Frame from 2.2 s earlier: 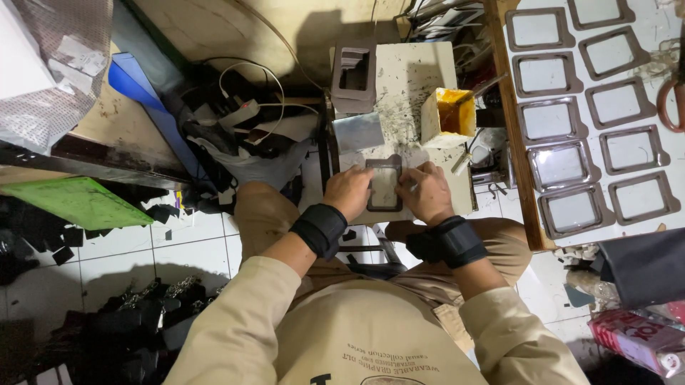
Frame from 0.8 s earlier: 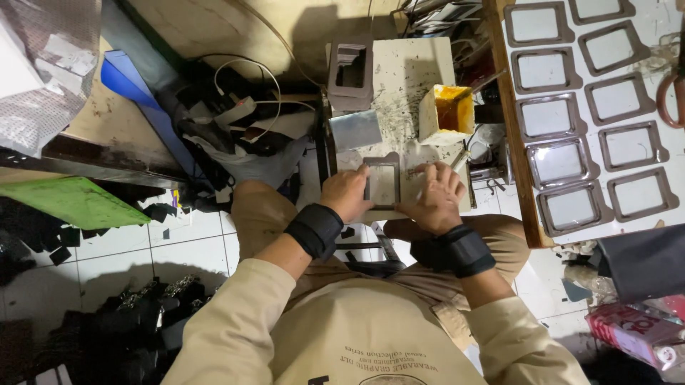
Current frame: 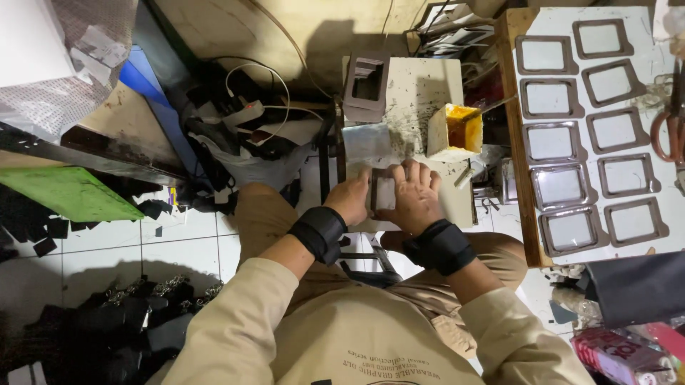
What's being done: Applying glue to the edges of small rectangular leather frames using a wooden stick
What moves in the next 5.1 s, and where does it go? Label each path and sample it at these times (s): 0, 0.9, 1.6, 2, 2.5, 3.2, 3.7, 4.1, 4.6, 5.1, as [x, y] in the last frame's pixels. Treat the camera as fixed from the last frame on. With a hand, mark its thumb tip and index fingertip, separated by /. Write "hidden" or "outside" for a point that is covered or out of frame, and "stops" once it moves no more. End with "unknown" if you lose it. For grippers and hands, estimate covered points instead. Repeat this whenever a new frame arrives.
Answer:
left hand: [358, 208]/[365, 174] [380, 206]/[367, 184] [370, 205]/[369, 165] [371, 201]/[371, 167] [392, 206]/[385, 172] [391, 216]/[385, 189] [388, 214]/[389, 178] [390, 217]/[389, 181] [390, 213]/[381, 191] [396, 219]/[387, 186]
right hand: [375, 217]/[394, 176] [379, 188]/[394, 151] [377, 177]/[400, 143] [394, 178]/[412, 153] [403, 183]/[413, 155] [407, 205]/[415, 169] [407, 220]/[410, 183] [406, 204]/[412, 171] [404, 196]/[408, 167] [407, 185]/[410, 161]

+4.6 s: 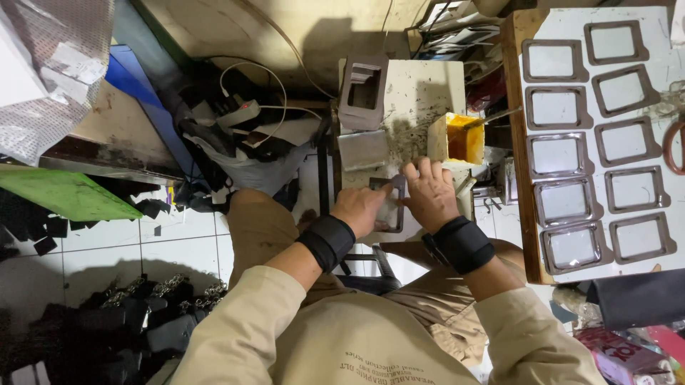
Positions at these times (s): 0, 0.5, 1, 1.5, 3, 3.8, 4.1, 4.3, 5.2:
brown leather frame with clear window: [386, 204] [386, 204] [386, 204] [386, 204] [572, 154] stops
left hand: [390, 223]/[381, 200] [396, 230]/[387, 194] [393, 219]/[389, 178] [385, 205]/[374, 182] [403, 185]/[411, 163] [394, 182]/[396, 166] [377, 161]/[376, 148] [360, 142]/[348, 145] [361, 111]/[362, 104]
right hand: [405, 204]/[409, 175] [408, 192]/[412, 168] [406, 219]/[410, 193] [407, 222]/[412, 190] [595, 146]/[600, 142] [590, 153]/[601, 146] [587, 146]/[590, 141] [502, 159]/[501, 158] [483, 190]/[475, 183]

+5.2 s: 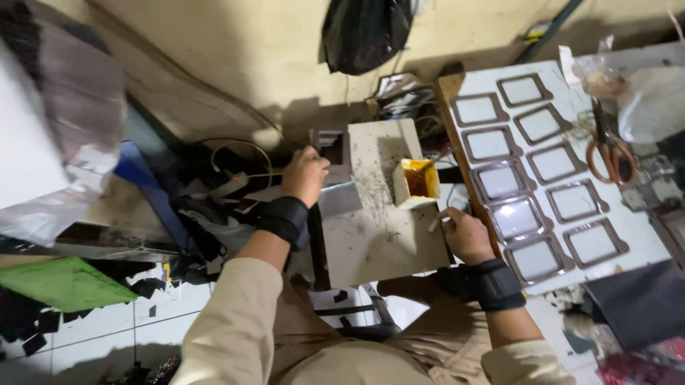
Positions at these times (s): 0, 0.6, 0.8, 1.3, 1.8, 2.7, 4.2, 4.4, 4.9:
brown leather frame: [331, 150] [364, 230] [362, 243] stops
wooden glue stick: [437, 224] [436, 225] [433, 227] [442, 194] [421, 180] [408, 204] [357, 227] [356, 229] [358, 245]
left hand: [328, 173]/[328, 167] [362, 254]/[360, 251] [367, 267]/[355, 269] [343, 244]/[343, 223] [343, 238]/[342, 227] [346, 232]/[347, 223] [345, 231]/[342, 232] [346, 230]/[345, 224] [347, 233]/[346, 221]
right hand: [447, 224]/[439, 219] [439, 228]/[432, 222] [434, 224]/[432, 224] [441, 198]/[444, 180] [421, 182]/[423, 175] [410, 196]/[405, 190] [358, 223]/[356, 219] [356, 232]/[356, 226] [355, 245]/[357, 239]

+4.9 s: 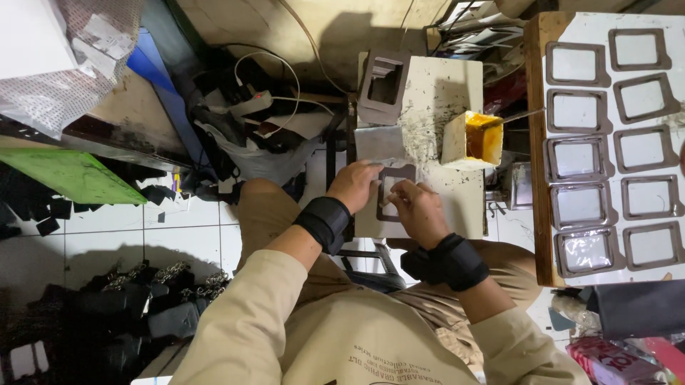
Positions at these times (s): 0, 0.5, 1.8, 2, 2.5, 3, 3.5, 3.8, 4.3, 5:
brown leather frame: [395, 195] [394, 191] [402, 205] [401, 200] [401, 203] [401, 203] [399, 200] [400, 199] [401, 197] [403, 208]
wooden glue stick: [392, 198] [387, 206] [488, 150] [469, 164] [390, 184] [388, 183] [386, 195] [387, 203] [433, 176] [477, 138]
left hand: [379, 181]/[380, 167] [380, 179]/[382, 164] [378, 183]/[378, 179] [378, 189]/[374, 186] [373, 193]/[376, 178] [383, 213]/[381, 178] [382, 215]/[378, 179] [377, 208]/[376, 181] [380, 218]/[384, 180] [379, 191]/[377, 191]
right hand: [390, 198]/[393, 192] [388, 210]/[388, 210] [499, 141]/[499, 134] [482, 156]/[472, 145] [394, 182]/[396, 174] [394, 181]/[393, 176] [388, 194]/[391, 189] [388, 200]/[389, 195] [435, 178]/[439, 169] [479, 141]/[480, 134]

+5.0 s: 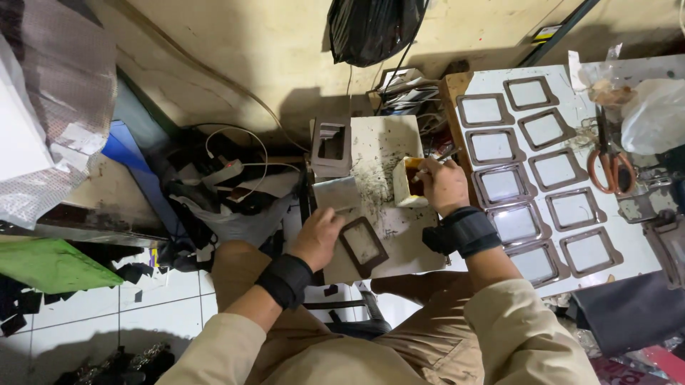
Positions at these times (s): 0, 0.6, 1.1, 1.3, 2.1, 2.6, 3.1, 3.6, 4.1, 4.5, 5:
brown leather frame: [363, 246] [362, 238] [363, 238] [363, 238] [364, 239] [361, 231] [363, 240] [365, 239] [366, 236] [365, 233] [369, 238]
wooden glue stick: [420, 174] [415, 192] [357, 209] [356, 210] [352, 228] [353, 245] [359, 237] [350, 232] [352, 244] [368, 236] [391, 226]
left hand: [339, 233]/[337, 233] [347, 229]/[346, 212] [347, 232]/[341, 213] [348, 230]/[342, 215] [357, 262]/[341, 226] [353, 264]/[339, 228] [339, 244]/[350, 231] [342, 242]/[337, 230] [343, 243]/[334, 234] [340, 239]/[332, 232] [343, 240]/[343, 231]
right hand: [421, 176]/[421, 170] [424, 181]/[416, 176] [358, 211]/[359, 203] [357, 210]/[358, 203] [356, 225]/[355, 221] [356, 241]/[355, 236] [360, 236]/[362, 232] [352, 231]/[352, 230] [356, 242]/[354, 243] [349, 251]/[350, 254] [394, 227]/[393, 224]

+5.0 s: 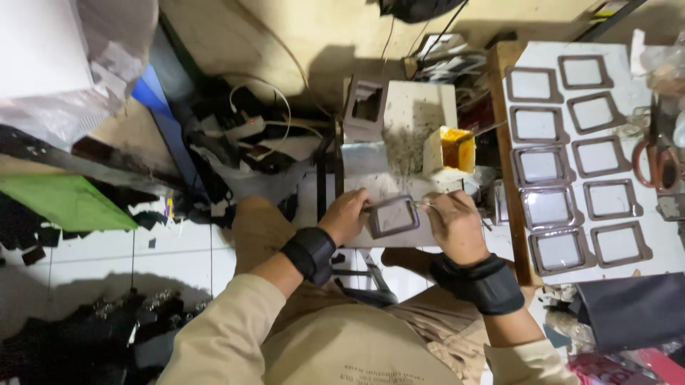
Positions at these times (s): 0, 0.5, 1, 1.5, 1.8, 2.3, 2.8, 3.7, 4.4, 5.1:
wooden glue stick: [422, 204] [455, 192] [475, 183] [472, 168] [466, 161] [463, 165] [473, 178] [477, 169] [468, 190] [454, 179]
clear plastic sheet: hidden hidden [377, 167] [377, 167] [377, 167] [377, 167] [377, 167] [373, 166] [411, 178] [421, 177]
left hand: [367, 215]/[367, 205] [400, 187]/[408, 190] [366, 174]/[363, 155] [362, 173]/[357, 156] [362, 174]/[356, 158] [360, 172]/[355, 156] [365, 165]/[366, 156] [371, 178]/[364, 180] [384, 183]/[392, 161] [419, 192]/[418, 162]
right hand: [425, 206]/[425, 203] [464, 195]/[470, 191] [482, 183]/[488, 179] [479, 167]/[486, 162] [471, 162]/[475, 158] [468, 164]/[472, 156] [477, 172]/[472, 164] [483, 170]/[485, 165] [452, 189]/[452, 177] [446, 190]/[438, 189]

